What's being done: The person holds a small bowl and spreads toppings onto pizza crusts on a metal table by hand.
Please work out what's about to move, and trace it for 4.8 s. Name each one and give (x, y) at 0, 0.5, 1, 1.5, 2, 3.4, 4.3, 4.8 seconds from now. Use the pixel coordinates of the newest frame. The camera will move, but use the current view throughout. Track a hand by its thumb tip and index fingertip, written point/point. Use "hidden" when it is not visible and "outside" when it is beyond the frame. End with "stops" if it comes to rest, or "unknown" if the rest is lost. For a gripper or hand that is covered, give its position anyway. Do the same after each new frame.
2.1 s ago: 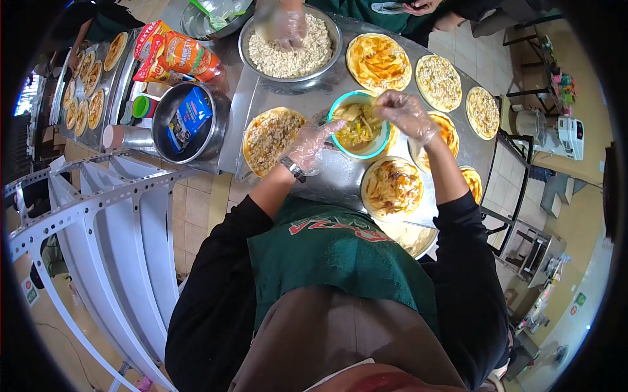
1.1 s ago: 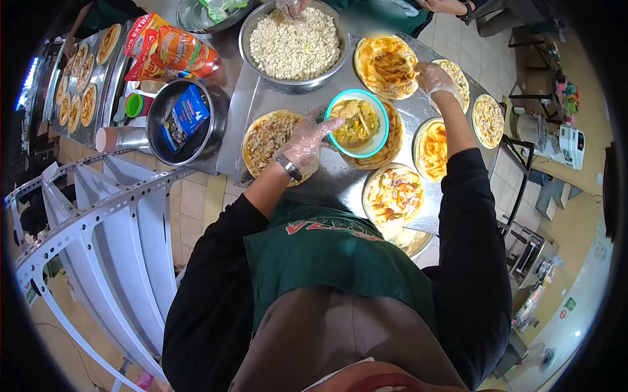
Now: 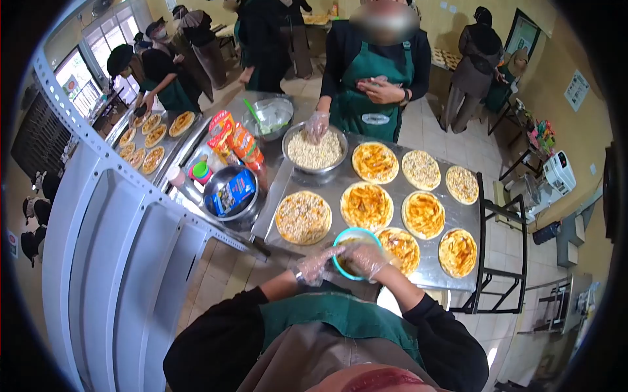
small teal bowl of sliced toppings: (356, 253) (312, 271) (274, 299) (273, 294) (311, 254) (227, 220) (188, 234) (195, 232)
left hand: (342, 249)/(345, 245) (294, 276)/(304, 252) (252, 291)/(267, 279) (252, 288)/(267, 278) (290, 249)/(303, 240) (211, 223)/(219, 217) (173, 238)/(187, 231) (179, 236)/(195, 231)
right hand: (349, 260)/(346, 258) (325, 269)/(327, 262) (270, 298)/(265, 289) (266, 296)/(263, 287) (320, 255)/(315, 247) (223, 219)/(216, 217) (188, 224)/(185, 224) (199, 224)/(193, 222)

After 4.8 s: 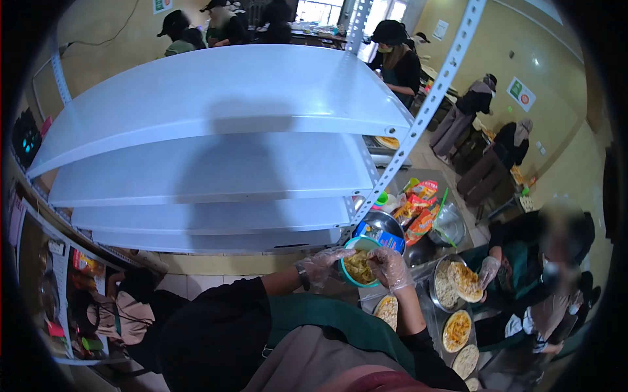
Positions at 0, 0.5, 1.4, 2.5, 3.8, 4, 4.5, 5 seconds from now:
small teal bowl of sliced toppings: (362, 262) (400, 302) (425, 368) (434, 352) (443, 355) (444, 352) (448, 345) (444, 346)
left hand: (351, 251)/(357, 256) (394, 290)/(395, 293) (426, 360)/(422, 359) (436, 345)/(428, 342) (445, 351)/(442, 346) (445, 347)/(441, 342) (452, 340)/(440, 333) (446, 341)/(439, 335)
right hand: (374, 264)/(373, 258) (409, 308)/(411, 303) (454, 373)/(455, 371) (459, 341)/(460, 338) (430, 357)/(433, 355) (439, 356)/(439, 354) (460, 338)/(459, 338) (470, 337)/(470, 336)

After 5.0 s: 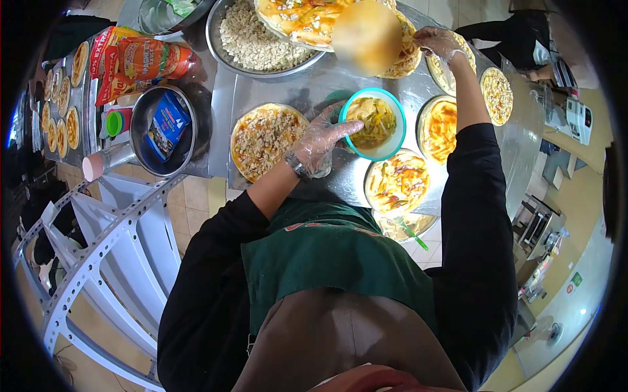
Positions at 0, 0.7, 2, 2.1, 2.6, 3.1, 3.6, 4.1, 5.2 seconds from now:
small teal bowl of sliced toppings: (372, 123) (369, 123) (380, 135) (379, 132) (376, 102) (367, 119) (365, 127) (354, 123) (350, 114)
left hand: (361, 125)/(349, 105) (356, 125)/(344, 105) (371, 141)/(361, 114) (371, 137)/(360, 111) (366, 103)/(352, 84) (355, 122)/(344, 98) (353, 129)/(343, 106) (343, 125)/(332, 106) (339, 113)/(325, 97)
right hand: (415, 41)/(414, 38) (404, 53)/(401, 47) (389, 140)/(389, 138) (390, 137)/(390, 133) (420, 35)/(418, 33) (400, 18)/(400, 12) (414, 37)/(412, 34) (403, 58)/(399, 52) (367, 44)/(365, 42)

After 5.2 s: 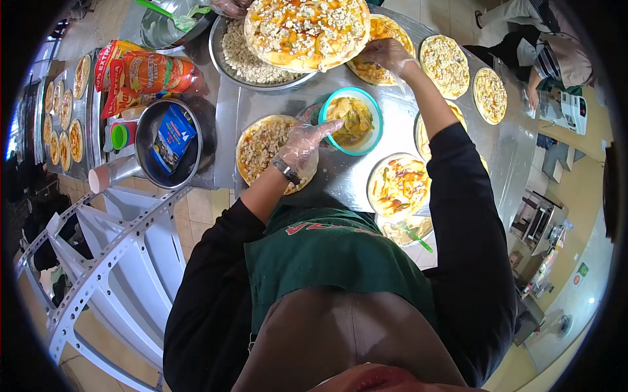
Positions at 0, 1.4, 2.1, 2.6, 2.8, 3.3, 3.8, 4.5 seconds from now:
small teal bowl of sliced toppings: (350, 122) (423, 211) (448, 202) (448, 200) (445, 194) (441, 189) (432, 178) (430, 180)
left hand: (340, 122)/(326, 107) (419, 212)/(414, 188) (445, 201)/(438, 181) (446, 201)/(442, 180) (441, 195)/(436, 174) (438, 188)/(432, 168) (427, 179)/(418, 157) (424, 182)/(417, 159)
right hand: (363, 54)/(361, 52) (423, 203)/(421, 193) (452, 197)/(452, 190) (434, 200)/(433, 194) (445, 196)/(444, 191) (441, 195)/(442, 189) (455, 134)/(452, 129) (446, 143)/(442, 138)

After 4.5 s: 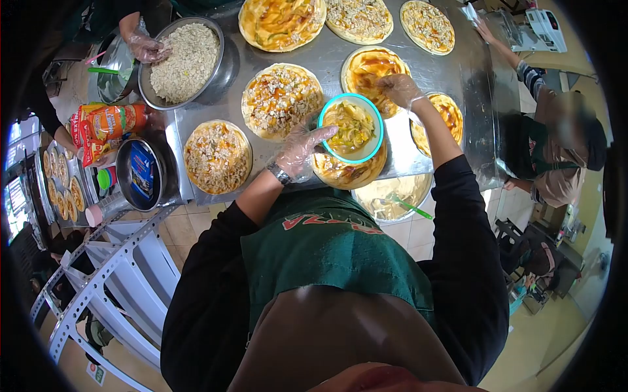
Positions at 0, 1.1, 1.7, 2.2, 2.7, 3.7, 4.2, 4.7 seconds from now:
small teal bowl of sliced toppings: (350, 128) (353, 134) (356, 118) (338, 111) (339, 130) (339, 125) (352, 130) (350, 119)
left hand: (336, 130)/(331, 112) (340, 137)/(332, 116) (343, 121)/(336, 104) (321, 114)/(316, 98) (322, 132)/(321, 115) (324, 130)/(316, 110) (340, 133)/(332, 112) (336, 121)/(329, 106)
right hand: (383, 89)/(377, 85) (368, 142)/(368, 140) (385, 104)/(383, 98) (377, 66)/(375, 63) (387, 87)/(386, 82) (388, 78)/(380, 72) (370, 126)/(368, 120) (398, 77)/(397, 76)

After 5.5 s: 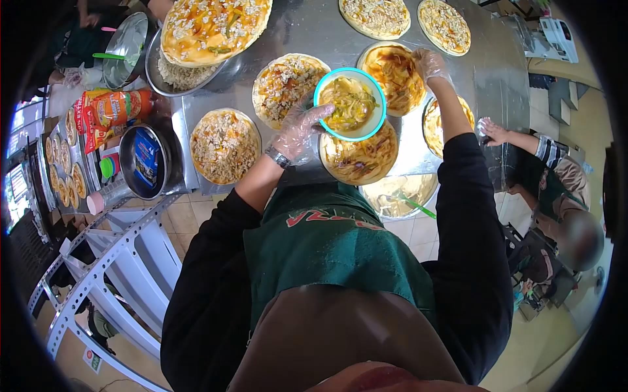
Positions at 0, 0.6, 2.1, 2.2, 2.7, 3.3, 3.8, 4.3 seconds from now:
small teal bowl of sliced toppings: (350, 105) (367, 117) (344, 108) (345, 108) (371, 126) (368, 127) (356, 116) (362, 118)
left hand: (330, 107)/(326, 93) (349, 117)/(347, 99) (324, 109)/(320, 93) (325, 109)/(321, 94) (356, 127)/(352, 106) (353, 127)/(347, 110) (340, 118)/(332, 100) (347, 120)/(340, 101)
right hand: (414, 60)/(413, 56) (355, 124)/(359, 116) (388, 54)/(392, 53) (391, 57)/(394, 56) (359, 132)/(363, 127) (380, 132)/(379, 127) (404, 100)/(398, 95) (396, 113)/(391, 110)

